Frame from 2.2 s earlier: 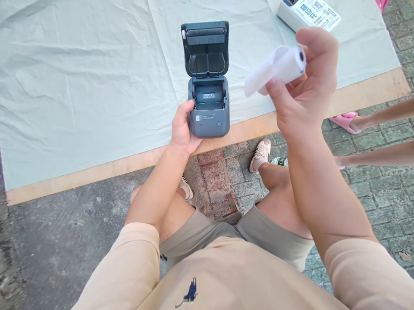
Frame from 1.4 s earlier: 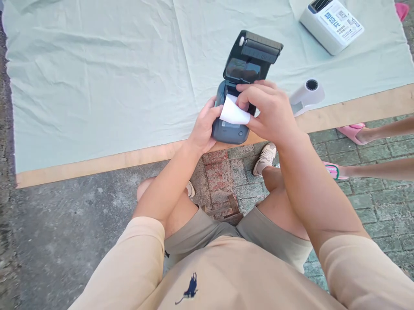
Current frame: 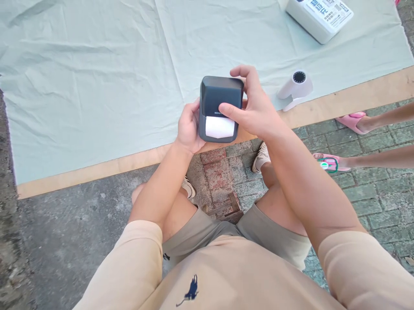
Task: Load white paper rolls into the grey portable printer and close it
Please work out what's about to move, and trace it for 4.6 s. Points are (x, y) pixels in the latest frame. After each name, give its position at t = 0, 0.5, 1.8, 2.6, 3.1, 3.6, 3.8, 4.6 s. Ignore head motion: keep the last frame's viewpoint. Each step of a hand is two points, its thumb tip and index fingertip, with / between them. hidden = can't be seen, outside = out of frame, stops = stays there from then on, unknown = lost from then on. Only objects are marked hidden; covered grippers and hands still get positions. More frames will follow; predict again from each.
white paper roll with small core: (219, 127) (220, 107) (252, 88) (248, 94) stops
white paper roll with wide black core: (296, 85) (296, 85) (296, 85) (309, 65) (235, 84) (222, 106) (219, 108) (224, 125)
left hand: (194, 93)/(219, 97) (193, 93)/(213, 98) (196, 95)/(214, 97) (200, 94)/(212, 95) (206, 97)/(211, 97) (209, 99)/(213, 98) (202, 89)/(215, 98) (221, 122)/(215, 93)
right hand: (219, 109)/(227, 75) (238, 80)/(255, 84) (238, 97)/(244, 80) (305, 73)/(321, 53) (235, 105)/(236, 70) (219, 111)/(222, 112) (218, 116)/(219, 117) (235, 93)/(241, 75)

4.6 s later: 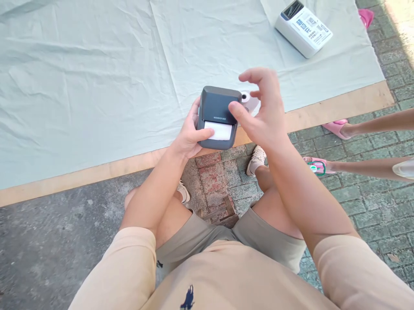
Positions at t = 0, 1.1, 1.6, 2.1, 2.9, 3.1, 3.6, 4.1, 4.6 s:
white paper roll with small core: (247, 101) (247, 101) (247, 101) (247, 101) (247, 101) (247, 101) (242, 98) (276, 63) (222, 108)
white paper roll with wide black core: (219, 131) (213, 128) (223, 123) (292, 75) (268, 91) (272, 92) stops
left hand: (217, 128)/(211, 100) (196, 100)/(213, 107) (214, 117)/(214, 104) (203, 105)/(213, 104) (203, 105)/(207, 103) (202, 106)/(206, 104) (202, 105)/(207, 102) (204, 105)/(208, 102) (214, 110)/(210, 103)
right hand: (230, 102)/(235, 85) (224, 105)/(234, 98) (227, 120)/(224, 110) (289, 78)/(290, 53) (259, 103)/(263, 86) (260, 99)/(269, 80) (237, 102)/(238, 93) (258, 94)/(274, 64) (225, 111)/(218, 112)

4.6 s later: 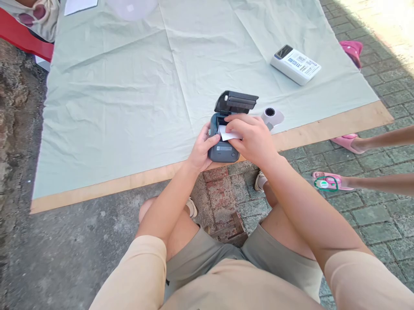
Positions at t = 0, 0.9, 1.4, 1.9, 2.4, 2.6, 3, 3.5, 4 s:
white paper roll with small core: (228, 132) (224, 151) (224, 148) (228, 139) (239, 126) (310, 93) (298, 107) (298, 109) (297, 113)
white paper roll with wide black core: (270, 117) (270, 117) (270, 117) (270, 117) (270, 117) (270, 117) (270, 117) (270, 113) (232, 124)
left hand: (222, 132)/(218, 124) (211, 131)/(221, 126) (209, 127)/(218, 125) (220, 133)/(223, 127) (221, 134)/(221, 126) (216, 130)/(219, 125) (215, 130)/(218, 124) (215, 129)/(219, 124) (221, 133)/(219, 124)
right hand: (231, 131)/(225, 131) (224, 134)/(231, 110) (228, 140)/(233, 109) (235, 128)/(230, 126) (242, 132)/(241, 109) (298, 100)/(298, 80) (289, 113)/(298, 99) (259, 118)/(269, 104) (235, 133)/(220, 113)

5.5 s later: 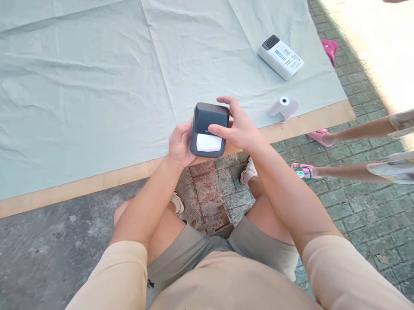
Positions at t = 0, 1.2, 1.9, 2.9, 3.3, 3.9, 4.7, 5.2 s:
white paper roll with small core: (282, 107) (282, 107) (282, 107) (282, 107) (282, 107) (241, 99) (212, 129) (213, 139)
white paper roll with wide black core: (209, 143) (217, 134) (242, 108) (248, 111) stops
left hand: (192, 119)/(208, 118) (210, 131)/(209, 119) (196, 119)/(203, 118) (198, 120)/(205, 118) (198, 120)/(203, 120) (203, 122)/(205, 118) (209, 133)/(206, 116) (211, 137)/(203, 112)
right hand: (207, 130)/(215, 103) (223, 130)/(215, 114) (234, 102)/(237, 103) (242, 121)/(233, 103) (273, 108)/(296, 88) (241, 114)/(234, 86) (227, 112)/(225, 106) (232, 105)/(236, 80)

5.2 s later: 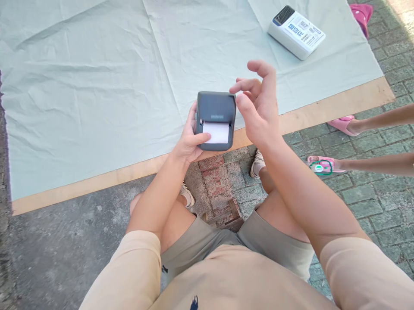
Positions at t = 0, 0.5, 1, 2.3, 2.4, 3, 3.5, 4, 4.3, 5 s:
grey portable printer: (215, 120) (213, 123) (214, 122) (212, 114) (212, 115) (213, 113) (213, 114) (213, 114) (213, 119) (208, 114)
white paper roll with small core: (216, 133) (212, 138) (211, 136) (287, 90) (292, 87) (289, 94) stops
white paper roll with wide black core: (254, 100) (254, 100) (254, 100) (254, 100) (254, 100) (255, 90) (227, 94) (209, 87) (206, 96) (178, 80)
left hand: (213, 131)/(207, 103) (189, 104)/(215, 111) (198, 110)/(211, 113) (205, 113)/(207, 109) (206, 113)/(207, 109) (206, 114)/(207, 106) (211, 113)/(206, 106) (206, 111)/(206, 108) (211, 119)/(206, 111) (205, 116)/(203, 112)
right hand: (236, 94)/(240, 63) (214, 122)/(223, 92) (222, 133)/(220, 90) unknown

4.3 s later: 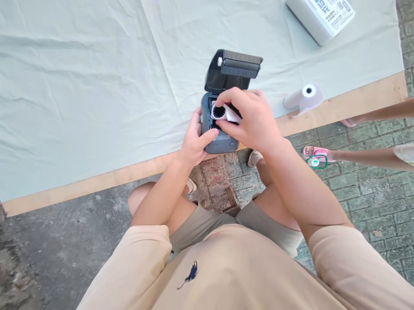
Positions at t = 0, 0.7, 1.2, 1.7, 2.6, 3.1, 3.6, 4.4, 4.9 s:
grey portable printer: (220, 121) (215, 115) (215, 115) (214, 112) (224, 114) (219, 119) (216, 117) (219, 114) (213, 114)
white paper roll with wide black core: (224, 113) (197, 103) (197, 104) (208, 106) (226, 130) (220, 142) (216, 138) hidden (255, 82)
left hand: (220, 125)/(210, 108) (213, 122)/(206, 109) (211, 121)/(206, 109) (207, 118)/(204, 107) (222, 137)/(210, 106) (192, 111)/(211, 105) (190, 103)/(208, 106) (204, 114)/(209, 108) (197, 111)/(206, 107)
right hand: (223, 118)/(216, 104) (220, 105)/(227, 112) (223, 104)/(233, 110) (232, 108)/(232, 114) (265, 90)/(273, 59) (218, 124)/(224, 91) (226, 132)/(224, 90) (254, 107)/(241, 74) (250, 92)/(258, 74)

